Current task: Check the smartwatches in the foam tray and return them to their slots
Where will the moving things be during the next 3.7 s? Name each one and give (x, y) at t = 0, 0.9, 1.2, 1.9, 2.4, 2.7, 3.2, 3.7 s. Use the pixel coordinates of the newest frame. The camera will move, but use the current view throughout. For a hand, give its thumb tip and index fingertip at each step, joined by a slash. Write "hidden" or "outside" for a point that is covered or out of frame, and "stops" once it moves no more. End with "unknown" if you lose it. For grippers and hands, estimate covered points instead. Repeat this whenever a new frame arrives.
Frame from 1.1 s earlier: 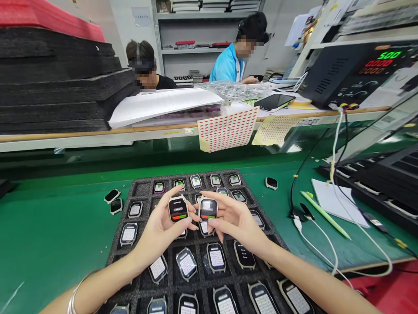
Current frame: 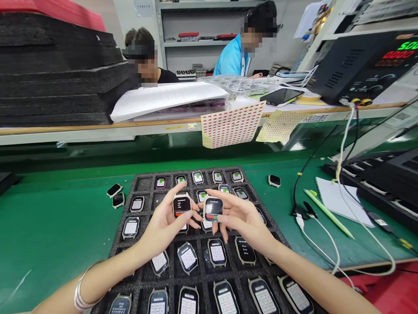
silver square smartwatch: (182, 207) (181, 207) (169, 206) (159, 199) stops
silver square smartwatch: (213, 208) (211, 210) (190, 203) (176, 195) hidden hidden hidden hidden
silver square smartwatch: (131, 227) (131, 227) (131, 227) (131, 227) (131, 227) (116, 221) (117, 218) (156, 199)
silver square smartwatch: (137, 203) (137, 203) (137, 203) (137, 203) (137, 203) (134, 195) (142, 189) (191, 194)
left hand: (193, 212)/(187, 181) (193, 214)/(186, 182) (180, 214)/(171, 182) (142, 212)/(144, 197) (131, 229)/(133, 215) (120, 231)/(122, 210) (122, 231)/(129, 202) (162, 205)/(163, 184)
right hand: (216, 215)/(207, 190) (211, 224)/(204, 193) (192, 213)/(182, 191) (182, 201)/(176, 191) (151, 198)/(150, 196) (134, 197)/(132, 195) (140, 195)/(141, 188) (184, 206)/(182, 183)

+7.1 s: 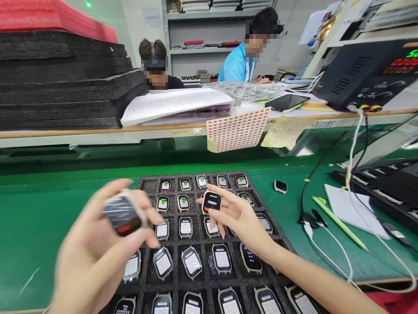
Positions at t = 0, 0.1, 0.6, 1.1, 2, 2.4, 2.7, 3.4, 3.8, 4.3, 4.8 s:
silver square smartwatch: hidden (158, 215) (181, 216) (179, 213) (176, 212) (170, 219) (152, 223) hidden hidden hidden (135, 233)
silver square smartwatch: (212, 202) (211, 206) (214, 211) (212, 212) (206, 216) (190, 206) (150, 198) (145, 205) stops
silver square smartwatch: (161, 229) (161, 229) (161, 229) (161, 229) (161, 229) (161, 229) (161, 229) (161, 229) (163, 227) (160, 200) (183, 218)
silver square smartwatch: (185, 227) (185, 227) (185, 227) (185, 227) (185, 227) (185, 227) (185, 227) (185, 227) (187, 215) (208, 212) (217, 217)
right hand: (209, 209)/(206, 184) (210, 213)/(205, 187) (212, 209)/(205, 195) (210, 221)/(204, 193) (206, 226)/(199, 197) (187, 217)/(183, 191) (150, 209)/(144, 194) (187, 235)/(184, 219) (189, 230)/(183, 210) (202, 227)/(202, 203) (215, 211)/(210, 204)

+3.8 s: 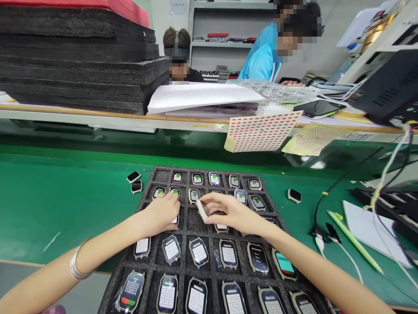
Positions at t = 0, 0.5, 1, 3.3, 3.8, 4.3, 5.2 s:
silver square smartwatch: (174, 217) (181, 190) (200, 211) hidden hidden (175, 198) (204, 211)
silver square smartwatch: (202, 209) (224, 210) (233, 216) hidden hidden (236, 207) (237, 215)
left hand: (175, 226)/(177, 211) (183, 192)/(186, 180) (201, 212)/(210, 196) unknown
right hand: (204, 224)/(198, 204) (218, 223)/(219, 200) (233, 210)/(227, 202) unknown

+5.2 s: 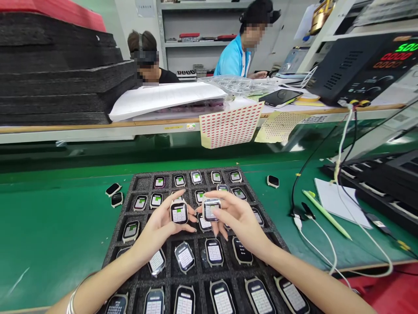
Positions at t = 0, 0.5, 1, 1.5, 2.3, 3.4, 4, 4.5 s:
silver square smartwatch: (179, 212) (177, 213) (175, 212) (173, 213) (158, 227) (160, 226) hidden hidden
silver square smartwatch: (212, 210) (209, 212) (212, 214) (207, 216) (178, 223) hidden hidden hidden
silver square smartwatch: (205, 223) hidden hidden hidden hidden (209, 223) (185, 209) (187, 213)
silver square smartwatch: hidden hidden hidden hidden hidden (226, 198) (208, 197) (215, 210)
left hand: (185, 222)/(186, 190) (184, 212)/(184, 189) (186, 215)/(184, 186) (186, 218)/(181, 185) (163, 235)/(168, 214) (207, 230)/(209, 223) (194, 224)/(194, 199) (189, 217)/(197, 200)
right hand: (211, 209)/(204, 195) (210, 220)/(203, 194) (214, 210)/(204, 198) (207, 224)/(201, 200) (177, 239)/(174, 214) (242, 212)/(230, 187) (215, 207)/(208, 182) (219, 199)/(210, 193)

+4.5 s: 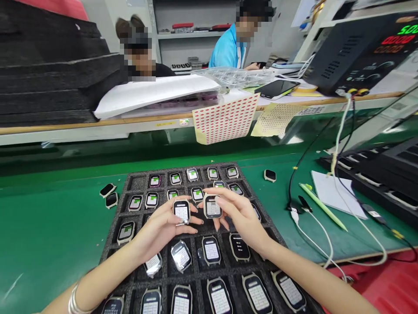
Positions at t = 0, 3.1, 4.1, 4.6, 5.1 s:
silver square smartwatch: (212, 206) (234, 220) (209, 203) (208, 205) (206, 209)
right hand: (214, 197)/(204, 191) (236, 243)/(230, 176) (210, 213)/(202, 185) (212, 206)/(201, 188) (209, 218)/(200, 191)

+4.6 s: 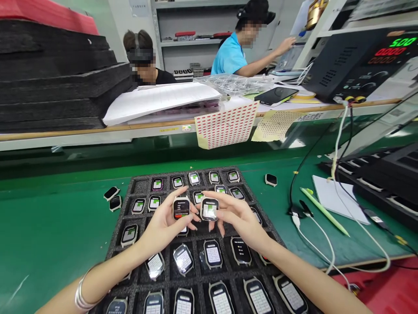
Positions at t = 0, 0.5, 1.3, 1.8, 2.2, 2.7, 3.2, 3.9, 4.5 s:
silver square smartwatch: (181, 208) (179, 210) (203, 223) (204, 227) (204, 227) (204, 227) hidden hidden hidden
silver square smartwatch: (210, 208) (208, 212) (225, 219) (228, 222) (230, 224) (230, 224) hidden hidden hidden
silver square smartwatch: hidden hidden hidden (256, 221) (287, 209) (272, 203) (234, 206) (234, 209) (234, 214)
silver square smartwatch: hidden hidden (267, 254) (267, 254) (274, 262) (264, 250) (211, 236) (205, 225) (205, 228)
left hand: (193, 214)/(189, 185) (190, 209)/(190, 189) (207, 232)/(208, 205) (247, 257)/(246, 246) (273, 267)/(264, 247) (264, 263)/(272, 241) (211, 245)/(220, 225) (215, 237)/(213, 207) (211, 230)/(214, 211)
right hand: (213, 210)/(203, 192) (210, 221)/(201, 195) (232, 229)/(220, 206) (257, 230)/(249, 217) (294, 219)/(273, 197) (266, 218)/(267, 188) (228, 220)/(228, 192) (235, 215)/(229, 190) (235, 219)/(228, 194)

